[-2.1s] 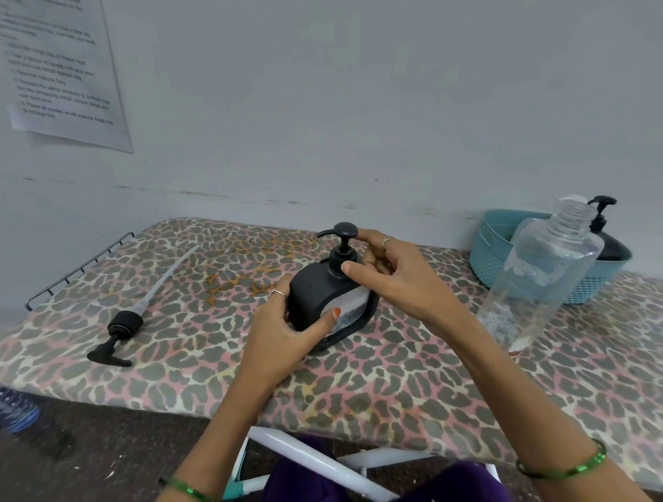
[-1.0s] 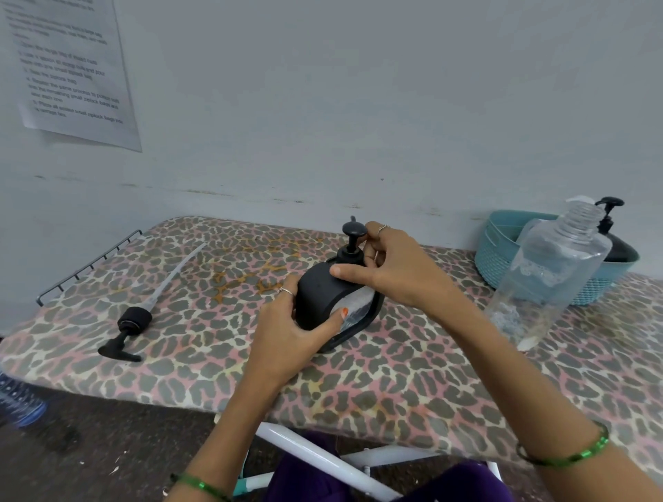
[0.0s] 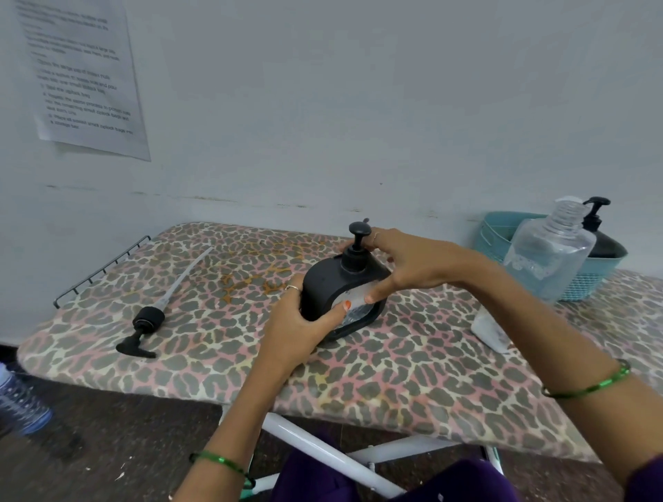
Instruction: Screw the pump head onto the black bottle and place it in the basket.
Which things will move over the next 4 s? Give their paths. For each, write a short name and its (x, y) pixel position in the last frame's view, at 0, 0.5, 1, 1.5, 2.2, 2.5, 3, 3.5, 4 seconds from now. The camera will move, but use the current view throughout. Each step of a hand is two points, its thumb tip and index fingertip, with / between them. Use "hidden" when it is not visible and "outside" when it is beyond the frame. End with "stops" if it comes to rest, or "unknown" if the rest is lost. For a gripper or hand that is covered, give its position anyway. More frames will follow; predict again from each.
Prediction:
black pump dispenser bottle: (345, 291) (373, 261) (635, 61) (611, 168) (570, 208) (540, 219) stops
transparent plastic bottle: (539, 271) (539, 271) (539, 271) (539, 271) (539, 271) (539, 271) (539, 271) (539, 271) (517, 275)
left hand: (348, 303)/(331, 281) (359, 308)/(335, 294) (365, 302)/(342, 288) (373, 303)/(346, 289) (380, 302)/(353, 287) (368, 305)/(345, 291) stops
right hand: (359, 297)/(348, 242) (372, 261)/(378, 229) (581, 96)/(604, 65) (556, 192)/(578, 194) (563, 224)/(557, 225) (540, 235)/(547, 243) (570, 270)/(560, 221) (603, 267)/(580, 255) (483, 298)/(546, 255)

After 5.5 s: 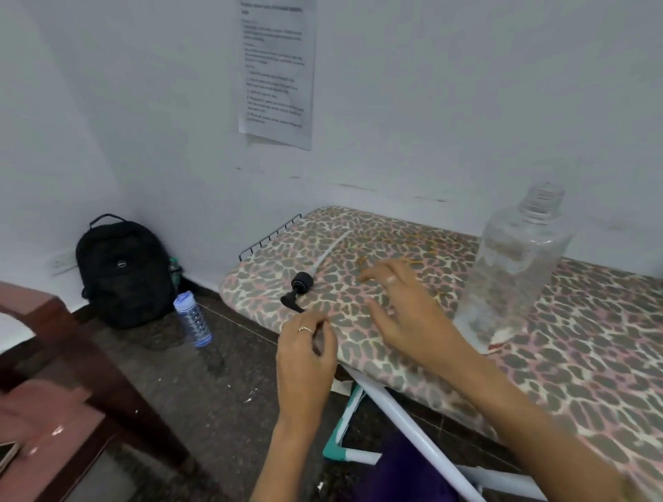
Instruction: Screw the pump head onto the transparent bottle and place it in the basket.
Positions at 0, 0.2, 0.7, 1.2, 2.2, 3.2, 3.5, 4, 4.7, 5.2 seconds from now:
transparent plastic bottle: (512, 273) (512, 273) (512, 273) (512, 273) (511, 271) (516, 273) (516, 273) (537, 230) (549, 227) (555, 225)
black pump head with long tube: (302, 282) (302, 282) (299, 248) outside outside (566, 174) (568, 181) (602, 124) (588, 147) (603, 144)
left hand: (325, 325)/(325, 314) (321, 332)/(330, 323) (319, 331)/(331, 326) (332, 310)/(333, 315) (530, 317)/(485, 254) (534, 316)/(490, 247) (535, 319)/(491, 249) (566, 261)/(525, 200) (567, 261)/(545, 195) (579, 259)/(549, 194)
right hand: (366, 296)/(358, 278) (347, 277)/(318, 254) (320, 248)/(307, 242) outside outside (536, 191)/(559, 143) (563, 166)/(555, 136) (582, 124)/(565, 123) (573, 167)/(564, 142) (577, 164)/(579, 146)

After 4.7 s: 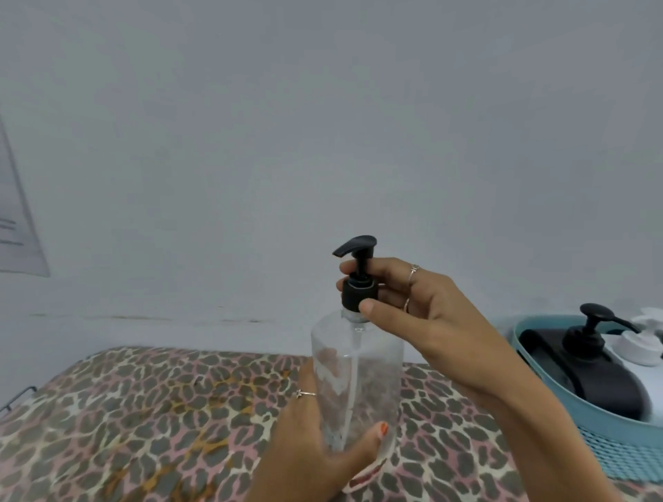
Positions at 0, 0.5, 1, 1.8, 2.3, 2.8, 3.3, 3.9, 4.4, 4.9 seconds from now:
transparent plastic bottle: (357, 388) (364, 382) (369, 382) (375, 384) (376, 387) (374, 388) (376, 385) stops
black pump head with long tube: (359, 292) (374, 290) (377, 293) (390, 294) stops
left hand: (391, 434)/(340, 342) (402, 435)/(349, 333) (400, 433)/(355, 342) (397, 452)/(357, 359) (403, 438)/(356, 347) (400, 438)/(352, 343) (403, 443)/(353, 347) (406, 441)/(354, 351) (402, 434)/(353, 353) (398, 430)/(345, 349)
right hand: (358, 306)/(339, 272) (358, 308)/(359, 274) (361, 316)/(367, 277) (366, 319)/(381, 277) (412, 321)/(388, 254) (372, 315)/(382, 280) (390, 320)/(369, 284) (378, 322)/(360, 274) (365, 313)/(367, 279) (372, 317)/(367, 282)

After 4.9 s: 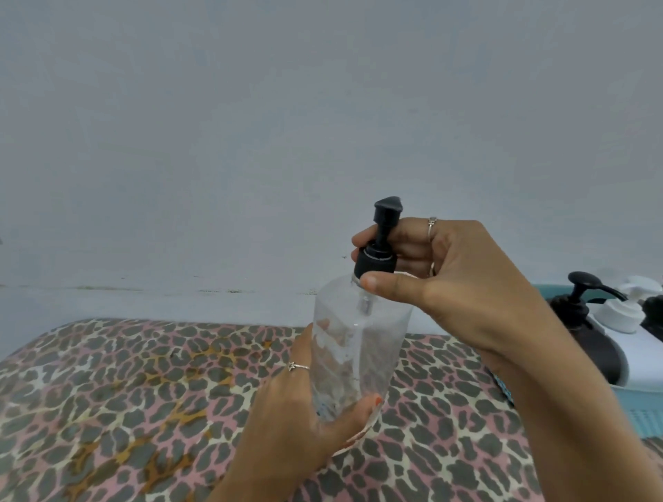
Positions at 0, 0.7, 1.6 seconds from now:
transparent plastic bottle: (359, 352) (357, 364) outside
left hand: (381, 399)/(328, 319) (384, 416)/(346, 332) outside/(535, 491)
right hand: (356, 284)/(351, 246) (365, 363)/(346, 269) outside

